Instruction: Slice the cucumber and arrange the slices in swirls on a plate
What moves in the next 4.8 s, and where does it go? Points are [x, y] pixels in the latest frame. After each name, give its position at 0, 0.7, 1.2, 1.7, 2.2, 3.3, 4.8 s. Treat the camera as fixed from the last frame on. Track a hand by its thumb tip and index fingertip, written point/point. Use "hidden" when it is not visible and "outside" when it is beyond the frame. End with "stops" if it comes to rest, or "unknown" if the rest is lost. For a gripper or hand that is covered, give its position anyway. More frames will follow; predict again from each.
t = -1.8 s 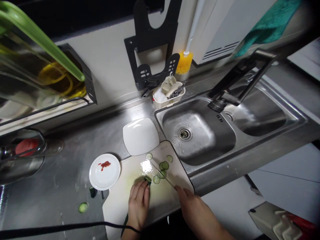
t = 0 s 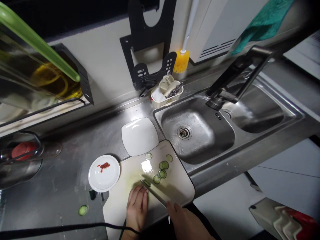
kitchen knife: [158, 196] [155, 192] [152, 188] [155, 189] [161, 199] [161, 200] [152, 189]
right hand: [181, 218]/[167, 206] [177, 212]/[165, 206] [171, 205]/[162, 201] [177, 209]/[165, 203] [185, 221]/[170, 211] [186, 223]/[170, 211] [171, 207]/[162, 204]

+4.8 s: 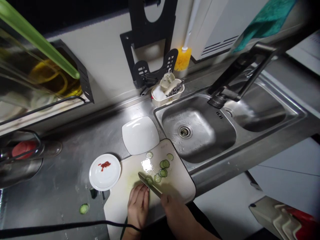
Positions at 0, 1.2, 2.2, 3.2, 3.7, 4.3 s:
kitchen knife: [153, 188] [164, 189] [171, 195] [170, 194] [165, 191] [161, 191]
long dark green cucumber: [137, 201] [101, 222] [101, 226] stops
cucumber slice: [150, 180] [150, 180] [151, 174] [152, 176] [147, 180] [146, 180]
left hand: [146, 191]/[148, 186] [114, 204]/[114, 191] [151, 178]/[152, 174] [148, 179]/[150, 178] [141, 183]/[143, 185] [140, 183]/[143, 184]
right hand: [172, 206]/[163, 203] [188, 201]/[177, 198] [198, 205]/[184, 200] [200, 206]/[183, 199] [189, 209]/[173, 198] [183, 210]/[169, 199]

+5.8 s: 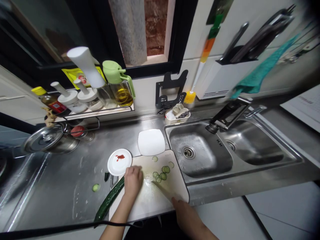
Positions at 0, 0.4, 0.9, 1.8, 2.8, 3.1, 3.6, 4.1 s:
kitchen knife: [165, 192] [165, 193] [165, 193] [162, 186] [165, 191] stops
cucumber slice: [155, 175] [156, 175] [155, 175] [151, 177] [139, 173] [138, 172] stops
left hand: [140, 171]/[141, 168] [152, 177]/[153, 175] [151, 176]/[154, 175] [146, 178]/[148, 178] [138, 172]/[138, 174] [142, 171]/[143, 169] [159, 177]/[162, 175] [161, 177]/[163, 175]
right hand: [183, 210]/[172, 203] [183, 210]/[172, 202] [184, 209]/[173, 202] [177, 203]/[167, 195] [182, 210]/[172, 199] [183, 210]/[172, 201] [183, 210]/[174, 202] [184, 210]/[174, 202]

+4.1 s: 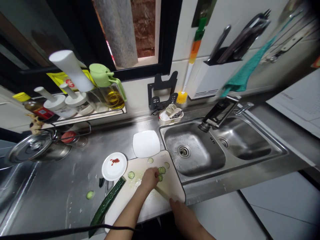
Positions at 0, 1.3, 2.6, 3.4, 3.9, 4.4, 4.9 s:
cucumber slice: [157, 177] [146, 179] [146, 181] [131, 175] stops
cucumber slice: [155, 181] [155, 181] [155, 181] [155, 181] [154, 179] [150, 181] [148, 182]
left hand: [156, 178]/[159, 176] [142, 178]/[143, 183] [141, 181]/[143, 184] [149, 180]/[150, 177] [152, 181]/[155, 179] [146, 179]/[149, 179] [142, 182]/[145, 182]

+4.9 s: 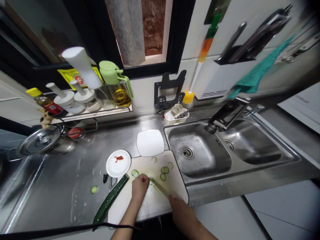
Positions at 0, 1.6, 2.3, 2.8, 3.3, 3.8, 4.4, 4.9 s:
cucumber slice: [151, 181] [135, 173] [135, 173] [135, 173] [135, 173] [135, 173] [135, 173] hidden
cucumber slice: [163, 177] [163, 177] [163, 177] [152, 177] [152, 177] [152, 177] [148, 176] [143, 175]
left hand: [146, 180]/[148, 181] [151, 174]/[152, 173] [159, 177]/[162, 176] [148, 177]/[149, 177] [147, 177]/[149, 178] [147, 177]/[149, 178] [144, 176]/[145, 178] [144, 171]/[145, 170]

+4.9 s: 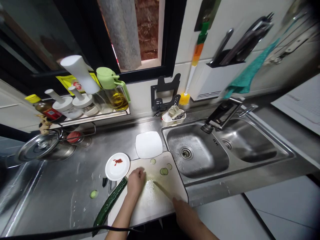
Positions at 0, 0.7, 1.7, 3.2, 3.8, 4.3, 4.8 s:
cucumber slice: [142, 177] [135, 176] [135, 176] hidden hidden hidden hidden
cucumber slice: [165, 171] [166, 171] [151, 179] [145, 177] [135, 176] stops
left hand: [143, 173]/[143, 172] [164, 172]/[165, 170] [147, 178]/[148, 180] [142, 176]/[143, 178] [152, 172]/[152, 171] [163, 170]/[163, 170] [157, 172]/[159, 172]

